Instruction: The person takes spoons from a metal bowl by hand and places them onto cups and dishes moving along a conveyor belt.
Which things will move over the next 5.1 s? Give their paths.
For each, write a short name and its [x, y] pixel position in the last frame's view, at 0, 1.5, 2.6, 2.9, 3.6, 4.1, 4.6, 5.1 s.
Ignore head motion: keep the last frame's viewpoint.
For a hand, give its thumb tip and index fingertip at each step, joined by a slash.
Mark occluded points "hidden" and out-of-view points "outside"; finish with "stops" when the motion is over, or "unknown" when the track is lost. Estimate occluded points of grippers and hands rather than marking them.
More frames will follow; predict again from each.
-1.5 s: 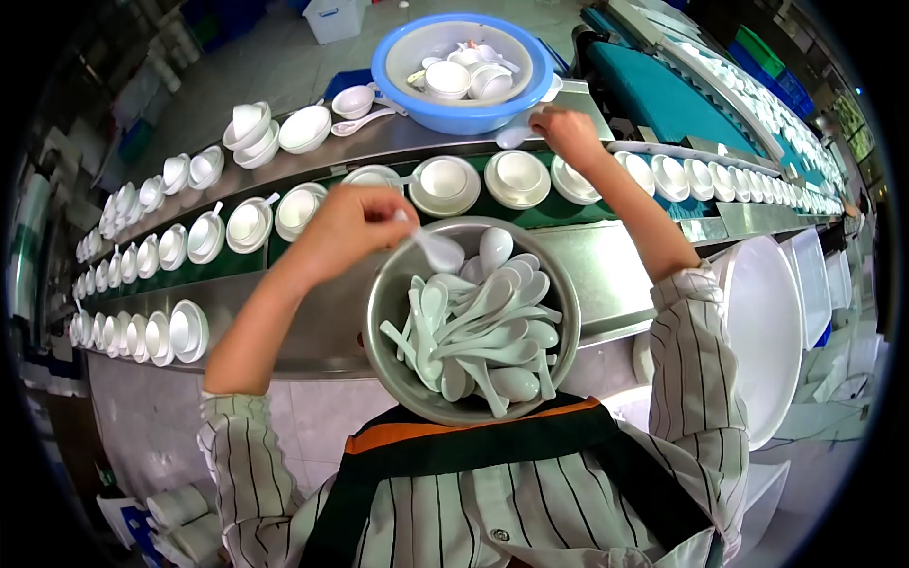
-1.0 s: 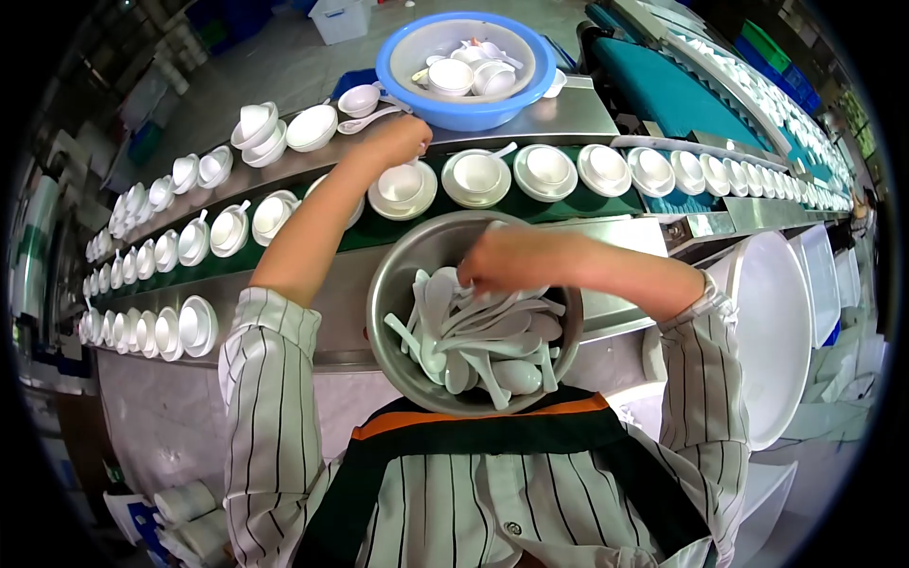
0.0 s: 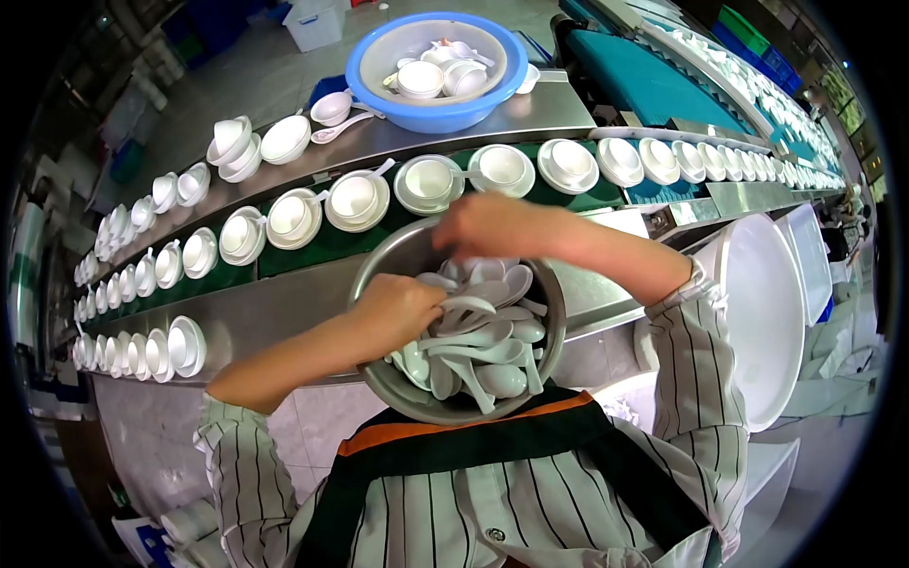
white ceramic spoon: [466, 304] [294, 209] [294, 209] [294, 209] hidden hidden hidden hidden
white ceramic spoon: hidden [442, 309] [517, 157] [517, 157] [517, 157] hidden hidden hidden
white ceramic spoon: hidden hidden hidden [462, 280] [490, 167] [452, 164] hidden hidden
white ceramic spoon: hidden hidden hidden hidden [455, 211] [417, 118] [484, 162] [484, 162]
white ceramic spoon: hidden hidden hidden hidden hidden [493, 136] [482, 137] [499, 154]
left hand: [436, 318]/[435, 309] [422, 297]/[427, 288] [405, 160]/[406, 153] [454, 202]/[457, 192] [429, 231]/[423, 215] [412, 139]/[422, 147] [470, 143]/[468, 141] [432, 292]/[432, 279]
right hand: [458, 253]/[448, 241] [468, 312]/[458, 297] [472, 265]/[463, 258] [491, 291]/[477, 275] [496, 142]/[484, 153] [515, 137]/[512, 132] [498, 120]/[493, 120] [497, 141]/[495, 114]

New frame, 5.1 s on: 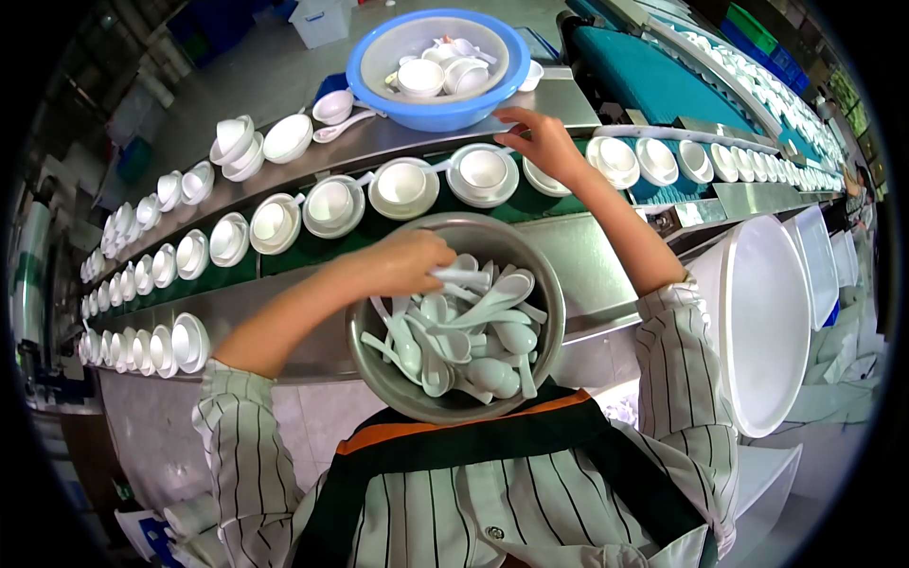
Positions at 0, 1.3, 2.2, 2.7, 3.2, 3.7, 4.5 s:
white ceramic spoon: [460, 277] [449, 164] [470, 157] [470, 157] [470, 157] [470, 157] hidden
white ceramic spoon: hidden hidden hidden hidden [486, 252] [458, 128] hidden
white ceramic spoon: hidden hidden hidden hidden [515, 295] [573, 126] [235, 197]
left hand: [437, 288]/[437, 274] [446, 153]/[446, 148] [471, 151]/[464, 128] [483, 278]/[490, 263] [465, 267]/[460, 250] [475, 122]/[458, 126] [489, 184]/[487, 167]
right hand: [502, 138]/[500, 111] [507, 319]/[496, 306] [569, 133]/[580, 115] [567, 155]/[575, 144] [534, 302]/[530, 284] [573, 115]/[566, 117] [491, 257]/[484, 249]

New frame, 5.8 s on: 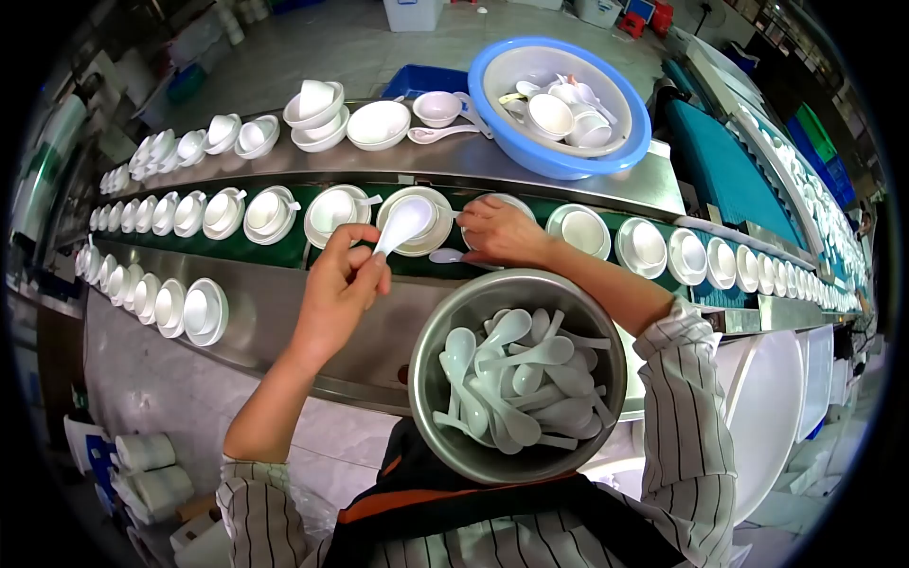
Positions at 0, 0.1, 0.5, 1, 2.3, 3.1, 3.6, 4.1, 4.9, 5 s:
white ceramic spoon: [452, 256] [436, 256] [372, 260] [471, 188] hidden hidden hidden hidden hidden hidden
white ceramic spoon: [399, 230] [391, 251] [312, 234] [395, 173] [368, 189] [368, 189] hidden hidden hidden hidden
white ceramic spoon: hidden hidden hidden hidden hidden [459, 231] [482, 211] hidden hidden hidden
white ceramic spoon: hidden hidden hidden hidden hidden hidden [433, 331] [504, 158] hidden hidden
white ceramic spoon: hidden hidden hidden hidden hidden hidden [441, 349] [513, 167] [517, 190] [513, 203]
white ceramic spoon: hidden hidden hidden hidden hidden hidden hidden [463, 303] [424, 331] [431, 332]
left hand: [384, 261]/[385, 244] [369, 262]/[366, 253] [300, 224]/[304, 219] [393, 178]/[391, 174] [455, 193]/[459, 187] [415, 361]/[416, 356] [402, 349]/[389, 329] [481, 169]/[487, 165] [507, 212]/[497, 201] [503, 218]/[492, 184]
right hand: [475, 262]/[472, 238] [454, 264]/[452, 241] [378, 258]/[382, 243] [488, 185]/[477, 176] [526, 257]/[516, 239] [529, 228]/[515, 221] [464, 272]/[473, 255] [470, 327]/[475, 303] [460, 351]/[457, 342] [475, 354]/[465, 333]

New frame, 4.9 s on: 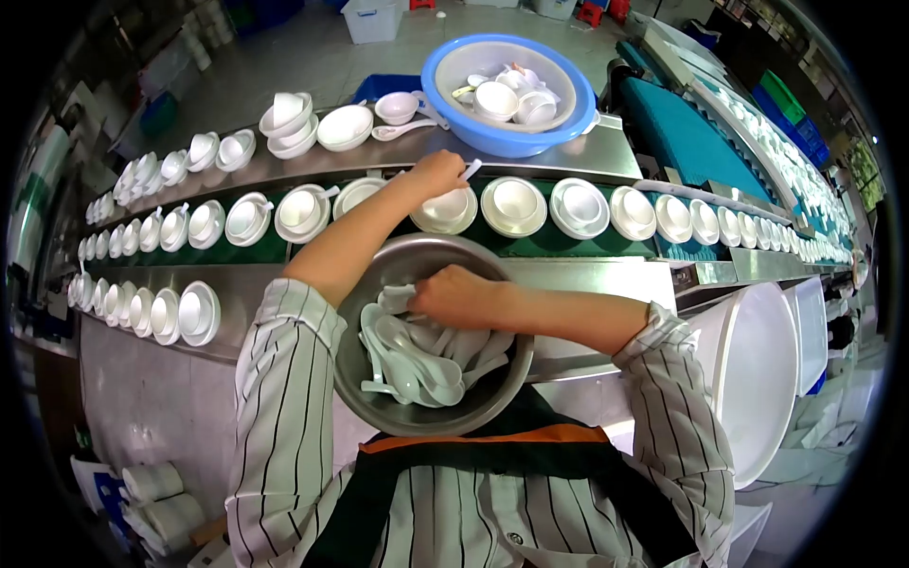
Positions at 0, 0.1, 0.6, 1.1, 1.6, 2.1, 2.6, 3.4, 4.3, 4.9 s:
white ceramic spoon: [398, 297] [404, 296] [405, 254] [493, 163] [477, 188] [477, 188] [477, 188] hidden hidden hidden
white ceramic spoon: hidden hidden [422, 270] [503, 152] [493, 159] [478, 176] [459, 199] hidden hidden hidden
white ceramic spoon: hidden hidden hidden [399, 162] [387, 179] [387, 179] [387, 179] [387, 179] hidden hidden
white ceramic spoon: hidden hidden hidden hidden hidden hidden [425, 299] [460, 184] [460, 184] hidden
white ceramic spoon: hidden hidden hidden hidden hidden hidden hidden [417, 294] [518, 66] hidden
white ceramic spoon: hidden hidden hidden hidden hidden hidden hidden hidden [392, 156] [394, 198]
white ceramic spoon: hidden hidden hidden hidden hidden hidden hidden hidden [422, 302] [405, 261]
left hand: [463, 189]/[455, 181] [460, 194]/[448, 166] [379, 336]/[381, 329] [373, 165]/[372, 161] [368, 179]/[362, 169] [403, 319]/[414, 302] [403, 301]/[399, 301] [452, 168]/[449, 147] [376, 150]/[375, 142] [373, 224]/[360, 220]
right hand: [432, 312]/[428, 304] [445, 312]/[434, 295] [427, 269]/[428, 256] [506, 151]/[507, 155] [509, 155]/[515, 148] [477, 192]/[484, 180] [468, 318]/[466, 294] [443, 286]/[441, 277] [540, 87]/[541, 85] [448, 255]/[441, 245]

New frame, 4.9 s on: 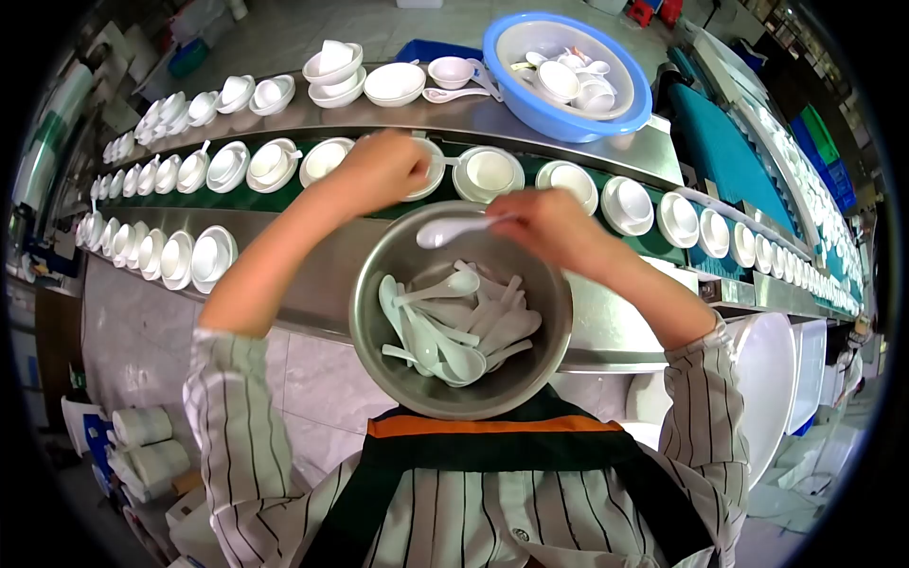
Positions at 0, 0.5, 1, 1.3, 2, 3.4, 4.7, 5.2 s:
white ceramic spoon: [454, 229] [470, 155] [422, 150] hidden hidden hidden hidden hidden
white ceramic spoon: [443, 287] [447, 291] [428, 130] [421, 137] [404, 156] hidden hidden hidden
white ceramic spoon: hidden hidden [485, 241] [540, 158] [486, 165] hidden hidden hidden
white ceramic spoon: hidden hidden hidden hidden [441, 310] [513, 145] [387, 139] hidden
white ceramic spoon: hidden hidden hidden hidden hidden hidden [503, 127] [513, 148]
white ceramic spoon: hidden hidden hidden hidden hidden hidden [540, 251] [581, 153]
left hand: [423, 185]/[408, 178] [426, 290]/[421, 284] [428, 118]/[423, 109] [445, 141]/[453, 128] [410, 312]/[418, 300] [505, 152]/[510, 140] [515, 115]/[500, 115] [510, 153]/[508, 129]
right hand: [502, 229]/[495, 218] [474, 157]/[469, 142] [494, 229]/[484, 206] [547, 153]/[547, 147] [515, 254]/[507, 245] [491, 264]/[481, 256] [564, 246]/[548, 232] [599, 154]/[593, 145]

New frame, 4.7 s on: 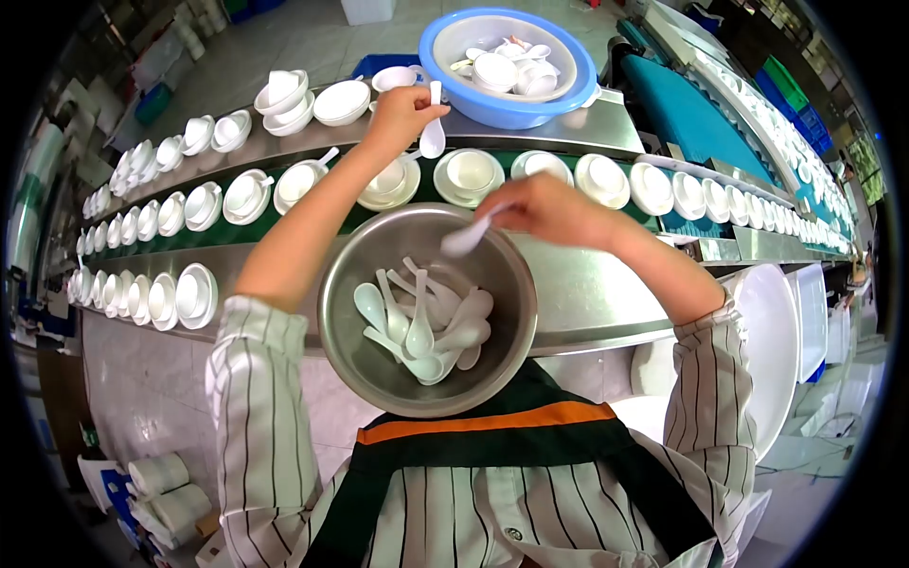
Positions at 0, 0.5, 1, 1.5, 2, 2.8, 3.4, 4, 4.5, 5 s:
white ceramic spoon: [433, 125] [450, 144] [379, 152] [379, 152] [379, 152] hidden hidden hidden hidden hidden
white ceramic spoon: [470, 233] [516, 136] [458, 165] [458, 165] hidden hidden hidden hidden hidden hidden
white ceramic spoon: hidden hidden hidden [435, 126] [435, 158] [435, 158] [435, 158] hidden hidden hidden
white ceramic spoon: hidden hidden hidden [487, 221] [503, 156] [503, 156] [503, 156] hidden hidden hidden
white ceramic spoon: hidden hidden hidden hidden hidden [455, 177] [457, 154] hidden hidden hidden
white ceramic spoon: hidden hidden hidden hidden hidden [378, 308] [414, 203] [474, 119] [449, 139] [420, 141]
white ceramic spoon: hidden hidden hidden hidden hidden hidden hidden [534, 124] [546, 162] [546, 162]
white ceramic spoon: hidden hidden hidden hidden hidden hidden hidden [465, 320] [465, 320] [492, 303]
white ceramic spoon: hidden hidden hidden hidden hidden hidden hidden [533, 312] [533, 312] [538, 289]
left hand: [443, 112]/[430, 115] [448, 149]/[444, 126] [418, 306]/[397, 298] [446, 111]/[437, 108] [420, 158]/[412, 147] [403, 302]/[395, 293] [402, 171]/[408, 173] [466, 128]/[463, 123] [446, 174]/[442, 155] [487, 297]/[486, 289]
right hand: [501, 226]/[483, 215] [537, 134]/[530, 126] [448, 309]/[443, 302] [485, 225]/[476, 224] [515, 153]/[524, 131] [462, 162]/[457, 161] [448, 261]/[454, 247] [535, 115]/[531, 117] [513, 232]/[510, 225] [548, 286]/[542, 284]

